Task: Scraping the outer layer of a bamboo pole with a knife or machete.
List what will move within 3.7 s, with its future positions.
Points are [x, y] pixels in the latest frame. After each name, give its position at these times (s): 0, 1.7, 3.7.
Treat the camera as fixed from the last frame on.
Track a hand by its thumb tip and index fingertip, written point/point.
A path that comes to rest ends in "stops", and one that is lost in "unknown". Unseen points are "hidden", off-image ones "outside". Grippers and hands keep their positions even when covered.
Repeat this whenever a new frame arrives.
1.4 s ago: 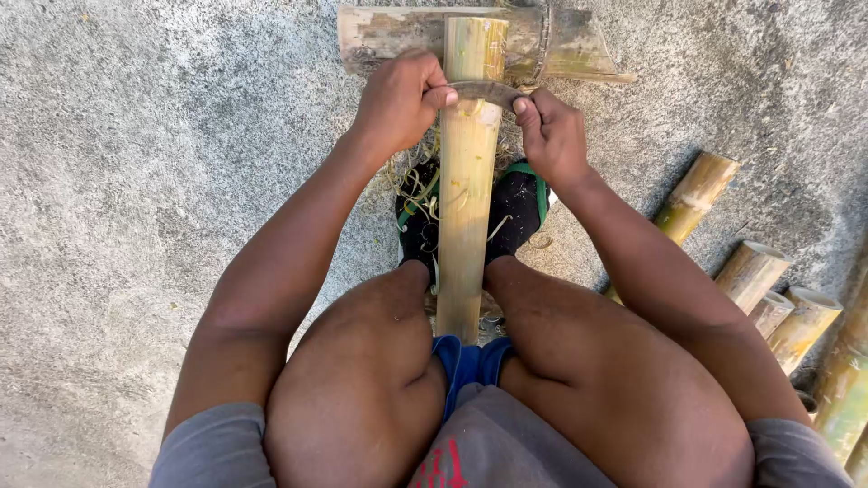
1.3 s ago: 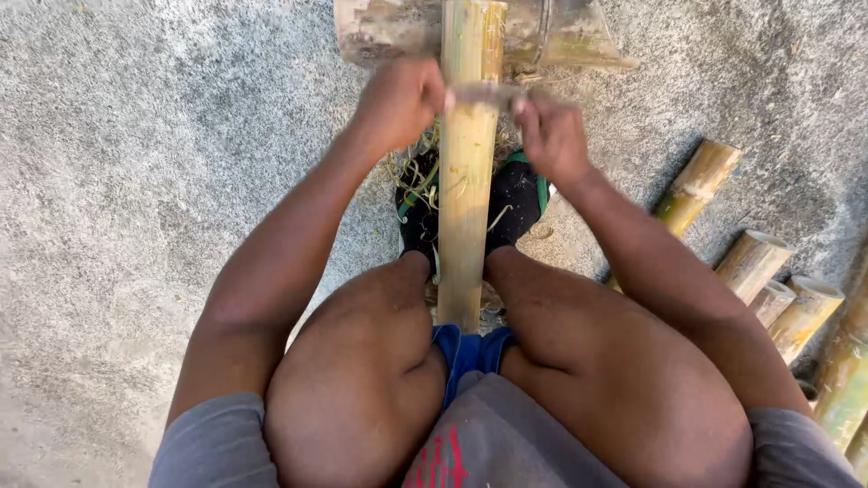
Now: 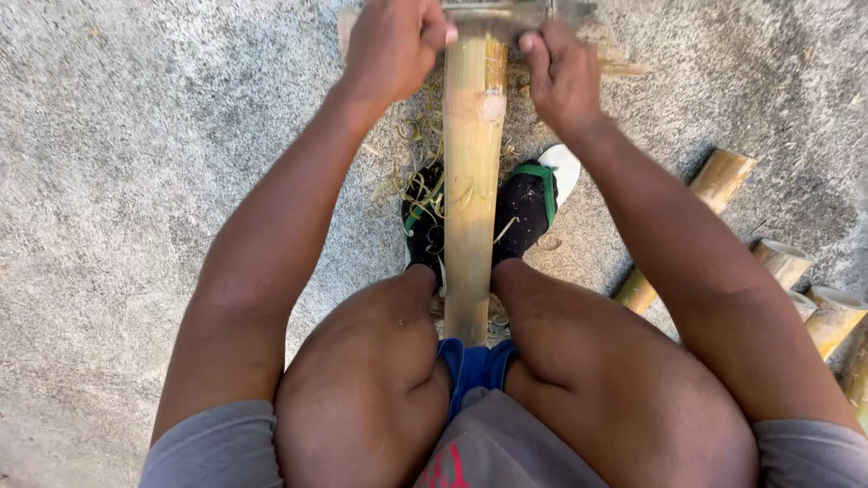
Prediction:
right hand: [529, 32]/[530, 53] [519, 51]/[518, 80] [512, 45]/[518, 75]

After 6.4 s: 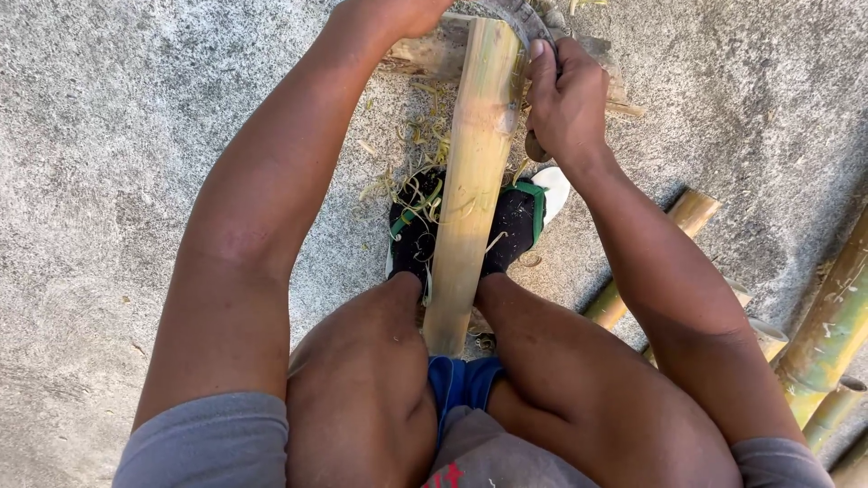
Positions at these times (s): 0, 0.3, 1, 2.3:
curved knife: [525, 20] [516, 31] [504, 87] [596, 6]
right hand: [537, 45]/[533, 75] [533, 58]/[528, 86] [534, 143]/[553, 147] [600, 59]/[653, 52]

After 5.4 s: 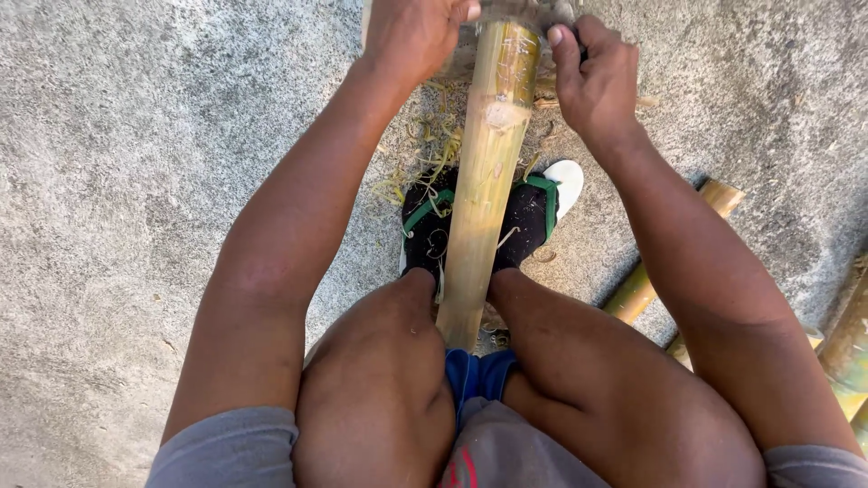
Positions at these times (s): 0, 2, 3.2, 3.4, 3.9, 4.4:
curved knife: [529, 12] [515, 19] [521, 32] [518, 107] [512, 117] [525, 35]
right hand: [555, 29]/[561, 53] [545, 44]/[550, 70] [550, 53]/[554, 76] [544, 124]/[544, 142] [539, 133]/[542, 153] [554, 61]/[556, 83]

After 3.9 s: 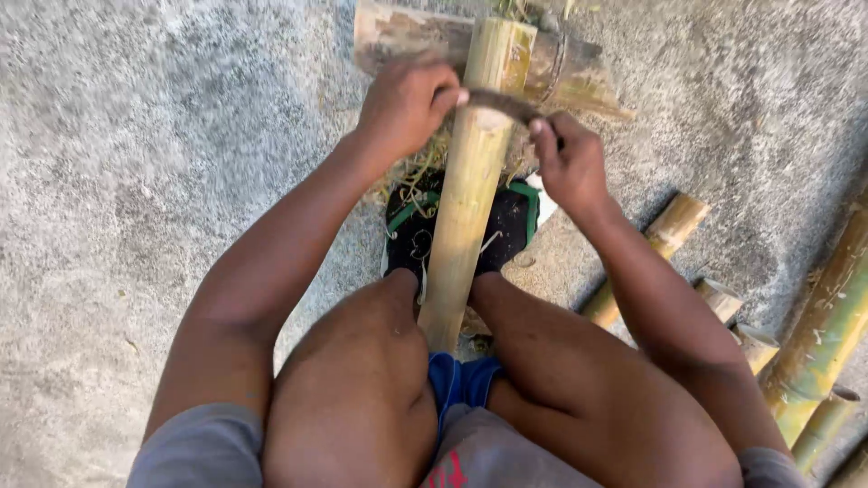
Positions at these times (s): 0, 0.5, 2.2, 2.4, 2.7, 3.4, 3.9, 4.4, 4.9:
curved knife: [513, 107] [527, 33] [522, 25] [518, 60] [503, 124] [527, 96] [518, 71] [522, 30] [531, 12]
left hand: [465, 96]/[448, 102] [483, 22]/[468, 19] unknown
right hand: [537, 124]/[537, 144] [552, 58]/[552, 80] [538, 58]/[535, 82] [536, 84]/[534, 110] [521, 144]/[524, 165] [553, 107]/[562, 102] [564, 77]/[571, 68] [567, 39]/[574, 40] [575, 25]/[587, 25]

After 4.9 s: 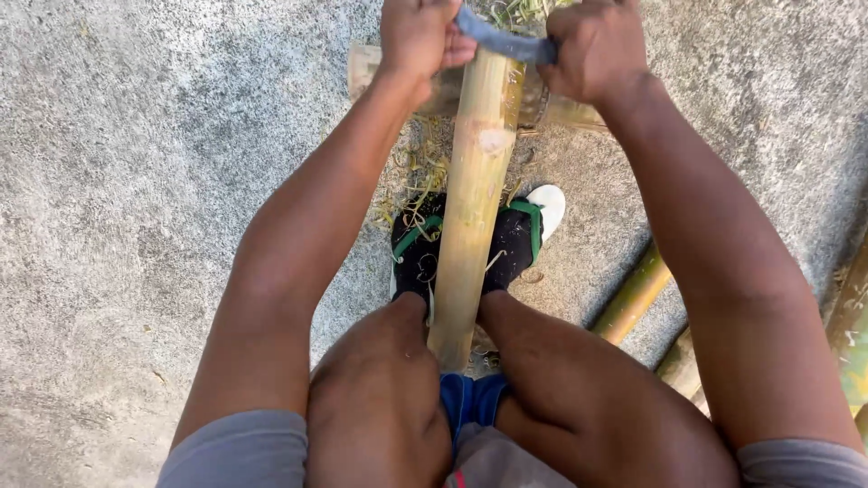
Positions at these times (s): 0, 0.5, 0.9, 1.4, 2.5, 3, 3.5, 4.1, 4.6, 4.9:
curved knife: [509, 45] [513, 34] [514, 48] [506, 99] [559, 54] [574, 39] [532, 42] [523, 52] [511, 156] [503, 147]
left hand: [450, 1]/[455, 15] outside/[467, 16] [459, 9]/[462, 27] [463, 48]/[464, 61] [502, 130]/[448, 106] [505, 180]/[490, 128] [473, 34]/[471, 24] [471, 35]/[465, 43] [457, 155]/[453, 159] [449, 138]/[446, 144]
right hand: [553, 54]/[565, 53] [559, 54]/[575, 54] [553, 61]/[571, 63] [546, 97]/[550, 100] [575, 75]/[586, 79] [578, 54]/[577, 73] [559, 55]/[564, 86] [553, 65]/[556, 95] [538, 177]/[532, 191] [533, 166]/[535, 189]

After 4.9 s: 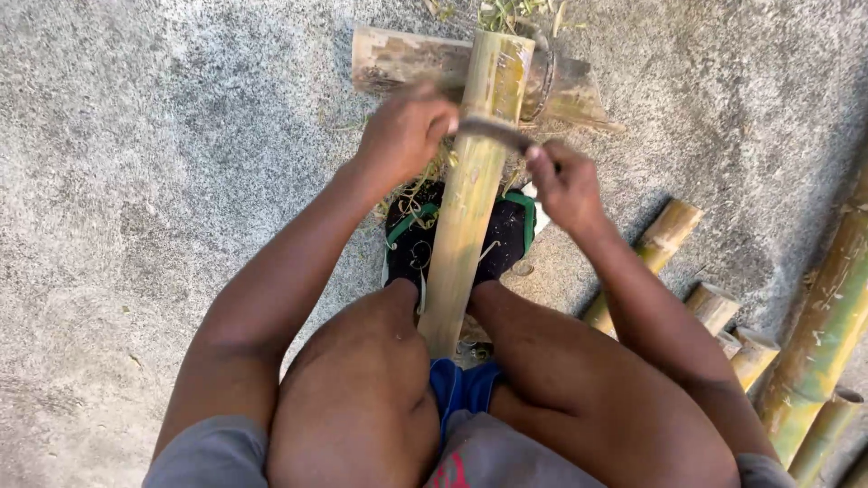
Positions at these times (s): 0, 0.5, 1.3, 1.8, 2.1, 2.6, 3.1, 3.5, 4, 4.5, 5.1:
curved knife: [505, 133] [516, 40] [509, 118] [520, 54] [516, 78] [499, 191] [538, 70] [530, 33] [527, 106] [506, 188] [528, 36]
left hand: [452, 121]/[449, 127] [473, 27]/[465, 27] [465, 103]/[455, 105] [475, 33]/[472, 31] [472, 54]/[467, 61] [456, 174]/[452, 180] [490, 54]/[479, 54] [484, 19]/[472, 19] [486, 90]/[468, 95] [463, 178]/[451, 180] [479, 24]/[467, 19]
right hand: [533, 152]/[533, 176] [541, 59]/[540, 90] [538, 141]/[536, 167] [546, 77]/[547, 100] [546, 103]/[544, 125] [531, 206]/[529, 228] [565, 86]/[562, 116] [556, 51]/[556, 82] [552, 122]/[541, 136] [530, 196]/[526, 219] [553, 54]/[558, 85]

